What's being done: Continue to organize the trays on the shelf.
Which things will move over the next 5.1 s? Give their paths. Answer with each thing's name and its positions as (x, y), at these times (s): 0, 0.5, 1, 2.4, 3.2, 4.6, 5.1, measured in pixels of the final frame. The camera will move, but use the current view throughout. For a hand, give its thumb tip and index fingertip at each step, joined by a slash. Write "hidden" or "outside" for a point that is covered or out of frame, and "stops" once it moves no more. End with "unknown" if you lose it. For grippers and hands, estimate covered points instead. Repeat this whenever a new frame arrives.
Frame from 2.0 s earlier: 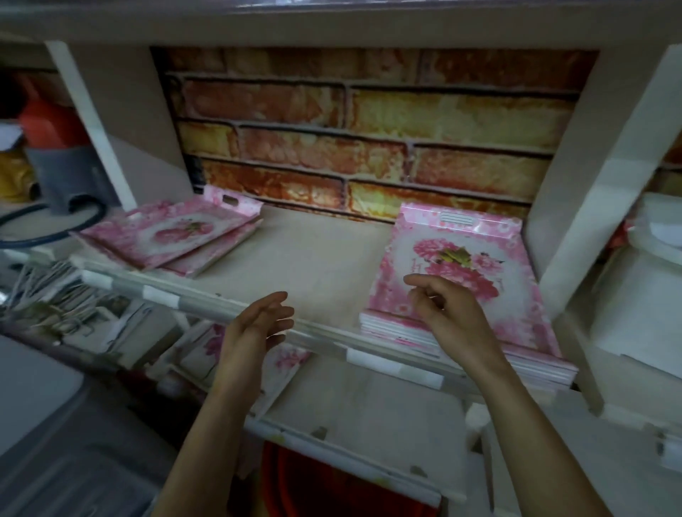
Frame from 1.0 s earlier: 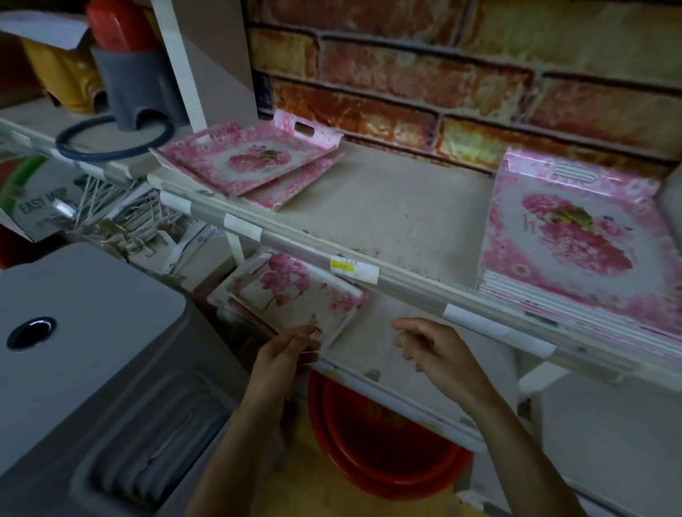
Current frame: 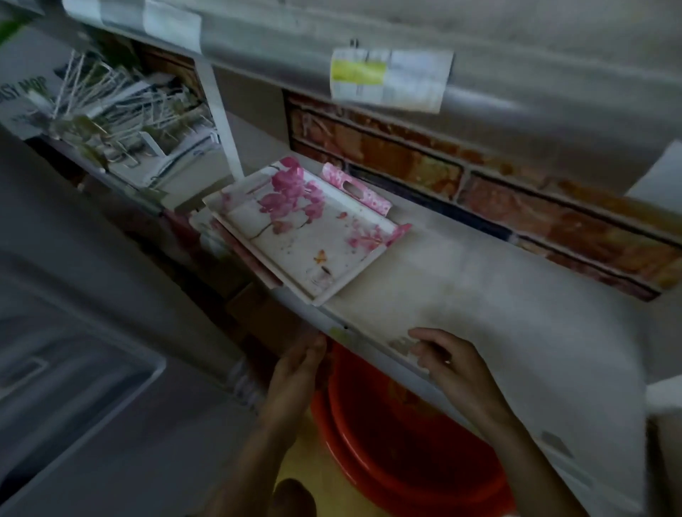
white tray with pink orchids: (304, 229) (304, 229) (304, 229) (303, 233) (349, 246) (425, 271) (425, 276)
left hand: (320, 340)/(334, 336) (335, 324)/(342, 317) (318, 311)/(331, 307) (328, 301)/(331, 302) (301, 338)/(311, 336) (346, 314)/(356, 308) (345, 313)/(347, 301)
right hand: (419, 343)/(406, 331) (403, 331)/(396, 318) (408, 330)/(398, 321) (408, 335)/(399, 326) (462, 315)/(436, 306) (488, 358)/(483, 345) (485, 360)/(482, 350)

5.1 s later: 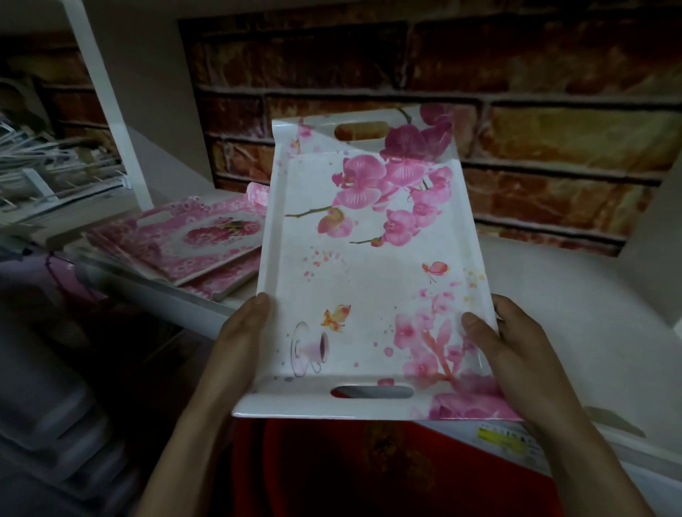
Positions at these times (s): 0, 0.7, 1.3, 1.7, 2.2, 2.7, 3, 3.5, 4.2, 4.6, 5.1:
white tray with pink orchids: (373, 264) (370, 249) (370, 315) (328, 326) (302, 293) hidden hidden hidden hidden hidden hidden
left hand: (262, 293)/(269, 288) (274, 277)/(292, 290) (160, 378)/(195, 396) outside unknown
right hand: (469, 314)/(461, 304) (466, 318)/(463, 299) (592, 462)/(562, 398) outside unknown

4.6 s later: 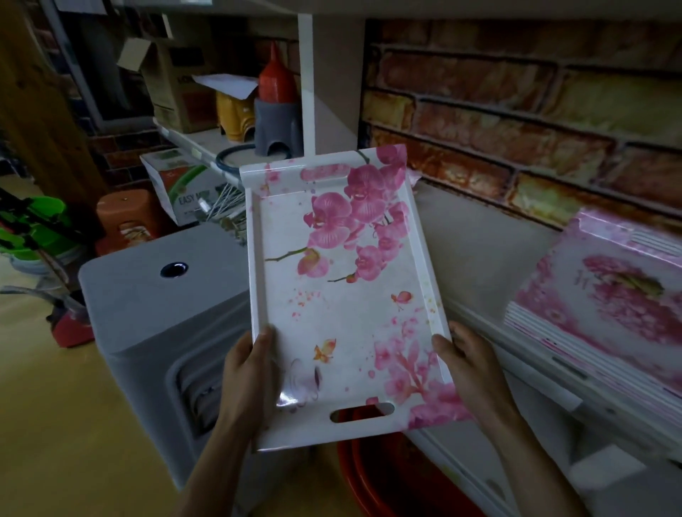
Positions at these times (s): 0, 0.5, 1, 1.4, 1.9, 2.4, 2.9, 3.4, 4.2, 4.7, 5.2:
white tray with pink orchids: (341, 290) (385, 251) (474, 253) (543, 250) (627, 263) (649, 283) (643, 292) (642, 300) (636, 303) stops
left hand: (269, 329)/(282, 334) (307, 270)/(320, 274) (389, 249)/(400, 259) (454, 234)/(464, 251) (532, 243)/(546, 250) (560, 260)/(569, 261) (550, 267)/(564, 259) (550, 272)/(568, 253) (552, 276)/(565, 260) (548, 275)/(554, 261) (542, 275)/(542, 268)
right hand: (436, 339)/(426, 338) (471, 313)/(462, 302) (578, 326)/(571, 309) (670, 327)/(664, 315) outside outside outside outside outside outside outside

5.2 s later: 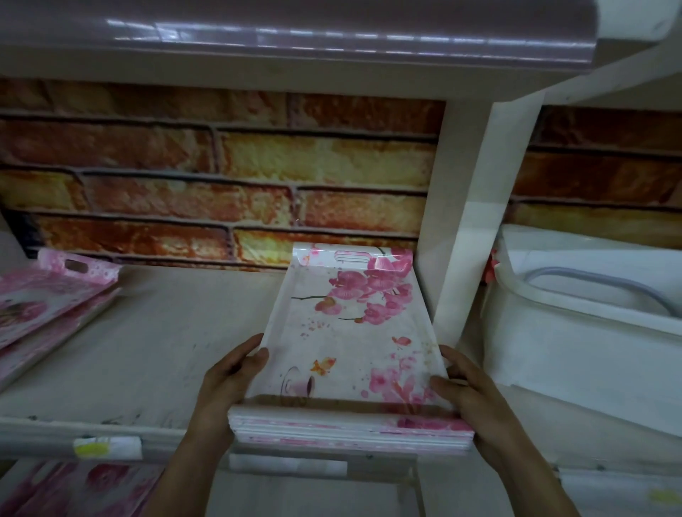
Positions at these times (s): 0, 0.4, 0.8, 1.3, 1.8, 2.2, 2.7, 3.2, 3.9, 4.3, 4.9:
pink floral tray: (23, 308) (23, 308) (23, 308) (23, 308) (23, 308) (23, 308) (23, 308) (23, 308) (16, 324) (20, 325) (60, 291)
left hand: (265, 351)/(266, 338) (264, 351)/(265, 339) (243, 370)/(251, 354) (163, 436)/(178, 419) outside/(12, 493) outside outside outside outside outside outside
right hand: (431, 385)/(423, 351) (429, 382)/(423, 352) (429, 358)/(426, 341) (311, 373)/(305, 357) (201, 406)/(188, 388) (118, 452)/(102, 437) (107, 412)/(92, 398) (66, 387)/(56, 375) outside outside (11, 338)/(3, 312)

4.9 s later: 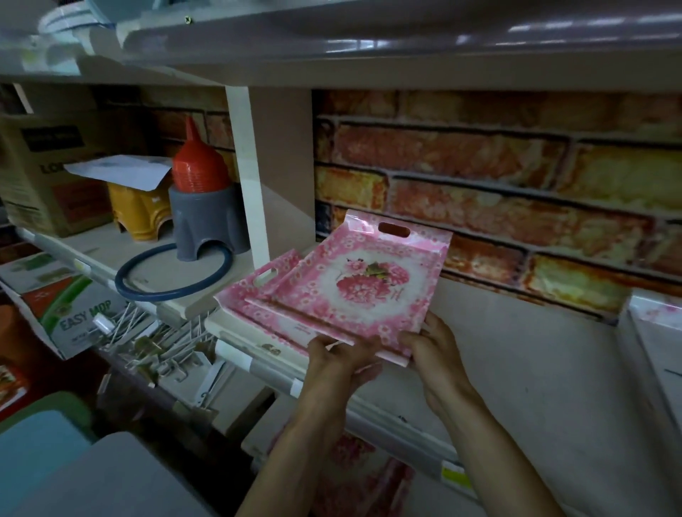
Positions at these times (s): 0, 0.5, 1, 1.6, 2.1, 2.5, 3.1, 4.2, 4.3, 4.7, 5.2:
white tray with pink orchids: (661, 357) (661, 357) (661, 357) (661, 357) (661, 357) (661, 357) (661, 357) (661, 357) (661, 357) (661, 357) outside
pink floral tray: (365, 282) (418, 295) (500, 328) (522, 361) (518, 369) (514, 371) (510, 371) stops
left hand: (379, 341)/(349, 333) (333, 310)/(344, 303) (424, 331)/(419, 339) (436, 374)/(438, 366) (430, 372)/(433, 385) (432, 370)/(437, 377) (433, 374)/(435, 374) (552, 401)/(577, 394) (606, 424)/(632, 417) outside outside
right hand: (402, 338)/(393, 310) (472, 360)/(467, 325) (582, 418)/(563, 376) (615, 461)/(597, 414) (619, 470)/(585, 423) (614, 461)/(578, 423) (607, 451)/(579, 432) (623, 442)/(620, 396) (643, 454)/(631, 402) outside outside

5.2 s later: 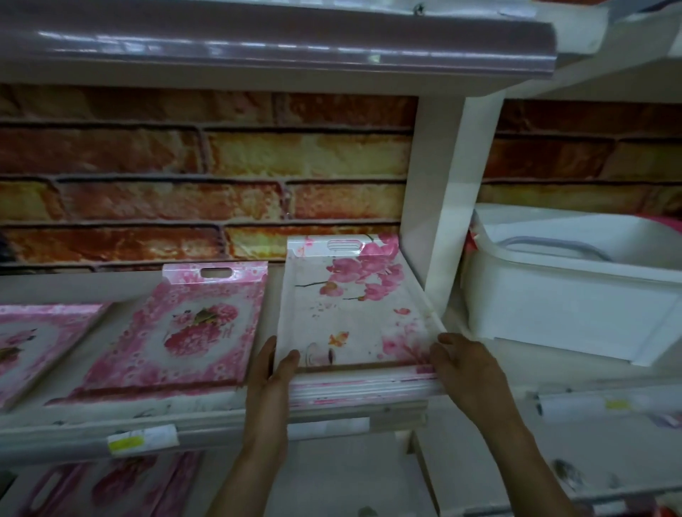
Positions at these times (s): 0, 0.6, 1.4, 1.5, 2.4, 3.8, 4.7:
white tray with pink orchids: (354, 306) (353, 305) (354, 299) (355, 298) (352, 291) stops
pink floral tray: (21, 346) (21, 346) (21, 346) (21, 346) (21, 346) (1, 362) outside
stack of pink floral trays: (360, 389) (362, 389) (363, 381) (363, 379) (348, 341) stops
left hand: (297, 351)/(277, 331) (300, 355)/(280, 329) (304, 345)/(284, 323) (303, 343)/(283, 322) (288, 313)/(274, 304) outside outside
right hand: (437, 349)/(436, 343) (435, 345)/(439, 320) (440, 339)/(441, 317) (440, 340)/(440, 316) (408, 315)/(400, 301) (54, 360)/(92, 356) (19, 353)/(16, 356)

